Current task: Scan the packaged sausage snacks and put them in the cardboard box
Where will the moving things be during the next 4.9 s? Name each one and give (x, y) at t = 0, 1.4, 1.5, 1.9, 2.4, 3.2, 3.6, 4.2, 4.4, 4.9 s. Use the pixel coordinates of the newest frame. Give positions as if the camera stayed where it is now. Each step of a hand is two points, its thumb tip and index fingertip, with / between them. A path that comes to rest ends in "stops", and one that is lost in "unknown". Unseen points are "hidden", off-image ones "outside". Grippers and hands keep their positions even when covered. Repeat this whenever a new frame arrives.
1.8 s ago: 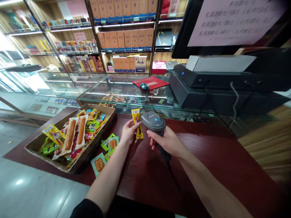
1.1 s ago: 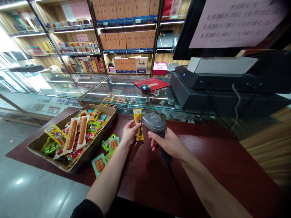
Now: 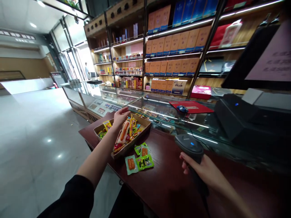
gray handheld barcode scanner: (191, 150) (216, 148) (216, 148) (212, 147) (193, 149) (183, 152) (185, 151) (181, 153) (183, 152) (211, 148)
green sausage packet: (145, 162) (181, 164) (183, 164) (183, 165) (168, 137) (169, 137) (167, 133) (130, 129) stops
green sausage packet: (144, 151) (184, 154) (188, 154) (188, 153) (187, 155) stops
green sausage packet: (139, 149) hidden hidden (177, 148) (172, 151) stops
green sausage packet: (131, 164) (167, 162) (169, 162) (167, 158) (164, 154) stops
right hand: (181, 153)/(184, 159) (203, 150)/(203, 155) (204, 149)/(204, 154) (200, 148)/(202, 153) (184, 151)/(187, 153) (176, 155)/(179, 157) (176, 154)/(179, 156) (173, 156)/(177, 160) (174, 156)/(178, 160) (198, 149)/(200, 156)

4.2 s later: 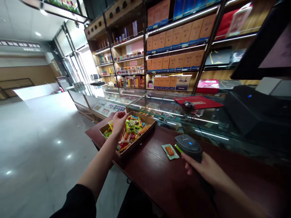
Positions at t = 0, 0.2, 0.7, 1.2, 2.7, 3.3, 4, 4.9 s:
gray handheld barcode scanner: (190, 150) (192, 149) (224, 144) (235, 142) (195, 149) (194, 149) (196, 151) (207, 148)
green sausage packet: (196, 152) (196, 152) (196, 152) (198, 152) (176, 133) (177, 135) (159, 121) (112, 138)
left hand: (129, 113)/(126, 113) (138, 117)/(134, 116) (173, 132)/(168, 131) (193, 150)/(192, 147) (177, 135)/(172, 133) (178, 136)/(173, 135) (161, 123)/(156, 121) (172, 130)/(169, 126)
right hand: (181, 153)/(186, 158) (182, 154)/(186, 157) (209, 146)/(211, 152) (220, 143)/(219, 149) (186, 153)/(190, 156) (186, 152)/(189, 156) (186, 155)/(190, 160) (196, 151)/(199, 153)

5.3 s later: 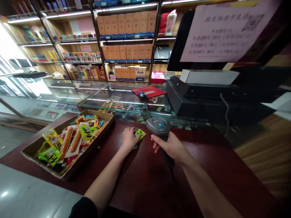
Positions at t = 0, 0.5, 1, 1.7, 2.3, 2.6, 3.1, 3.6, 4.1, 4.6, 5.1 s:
gray handheld barcode scanner: (159, 131) (153, 133) (147, 137) (147, 138) (147, 139) (145, 140) (143, 140) (148, 137) (148, 136) (147, 137) (140, 142)
green sausage packet: (140, 134) (138, 132) (135, 125) (135, 127) (131, 123) (109, 117) (85, 131) stops
green sausage packet: (134, 145) (134, 145) (134, 145) (134, 145) (134, 145) (134, 145) (134, 145) (134, 145) (134, 145) (131, 145) (124, 130)
left hand: (141, 133)/(136, 129) (138, 136)/(135, 134) (135, 128)/(133, 125) (136, 129)/(134, 126) (130, 125)/(128, 123) (106, 120)/(104, 118) (85, 116)/(84, 113) (126, 125)/(123, 123) (132, 135)/(129, 132) (135, 147)/(132, 140) (124, 130)/(124, 129)
right hand: (151, 135)/(153, 136) (147, 137)/(150, 138) (142, 143)/(146, 144) (141, 144)/(144, 143) (139, 146)/(144, 146) (137, 148)/(144, 149) (136, 148)/(142, 149) (140, 143)/(146, 144) (142, 142)/(146, 141) (141, 142)/(144, 142) (134, 150)/(138, 148)

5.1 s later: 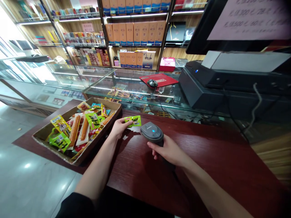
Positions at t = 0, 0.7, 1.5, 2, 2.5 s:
gray handheld barcode scanner: (153, 136) (152, 137) (145, 141) (98, 169) outside
green sausage packet: (133, 121) (133, 120) (80, 105) hidden hidden
left hand: (134, 121)/(133, 120) (132, 120)/(131, 118) (77, 102)/(74, 97) (102, 186)/(112, 163) outside/(95, 187)
right hand: (147, 143)/(150, 141) (146, 145)/(149, 143) (138, 150)/(143, 145) (102, 193)/(106, 158) unknown

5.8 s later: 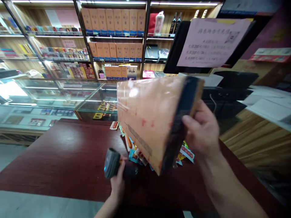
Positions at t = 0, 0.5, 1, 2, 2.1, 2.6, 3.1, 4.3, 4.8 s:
gray handheld barcode scanner: (115, 165) (121, 166) (129, 168) (205, 149) (201, 146) (183, 120) (172, 124) (160, 132) (159, 134)
shallow cardboard box: (157, 121) (71, 155) (93, 147) stops
heap of assorted snack packets: (152, 154) (158, 143) stops
small yellow sausage packet: hidden (155, 137) (155, 137) (155, 137) (155, 137) (156, 138) (144, 125) (138, 122) (120, 124)
small clear red sausage packet: (115, 125) (115, 125) (115, 125) (129, 125) (129, 125) hidden hidden hidden hidden
right hand: (181, 116)/(182, 99) (39, 198)/(33, 196) (150, 196)/(137, 162) (195, 154)/(194, 154) (192, 151)/(191, 150) (178, 126)/(175, 127) (167, 131)/(166, 132) (157, 139)/(157, 141) (154, 142)/(156, 144)

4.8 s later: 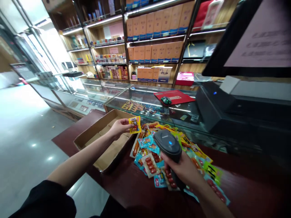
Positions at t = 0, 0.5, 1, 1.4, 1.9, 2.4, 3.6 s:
gray handheld barcode scanner: (169, 149) (175, 147) (208, 144) (202, 142) (192, 143) (173, 148) (173, 148)
small yellow sausage packet: (135, 125) (116, 137) (116, 137) (116, 137) hidden hidden hidden
small blue sausage packet: (154, 146) (154, 146) (154, 146) (165, 136) (161, 121) (156, 118) (153, 119)
left hand: (136, 126)/(133, 123) (120, 125)/(119, 124) (162, 135)/(164, 134) (156, 136)/(163, 132) (155, 125)/(153, 122) (153, 120)/(150, 116) (152, 120)/(150, 117)
right hand: (159, 155)/(162, 158) (164, 152)/(169, 160) (195, 145)/(192, 146) (191, 146)/(190, 146) (182, 149)/(181, 149) (166, 155)/(170, 157) (165, 154)/(169, 158)

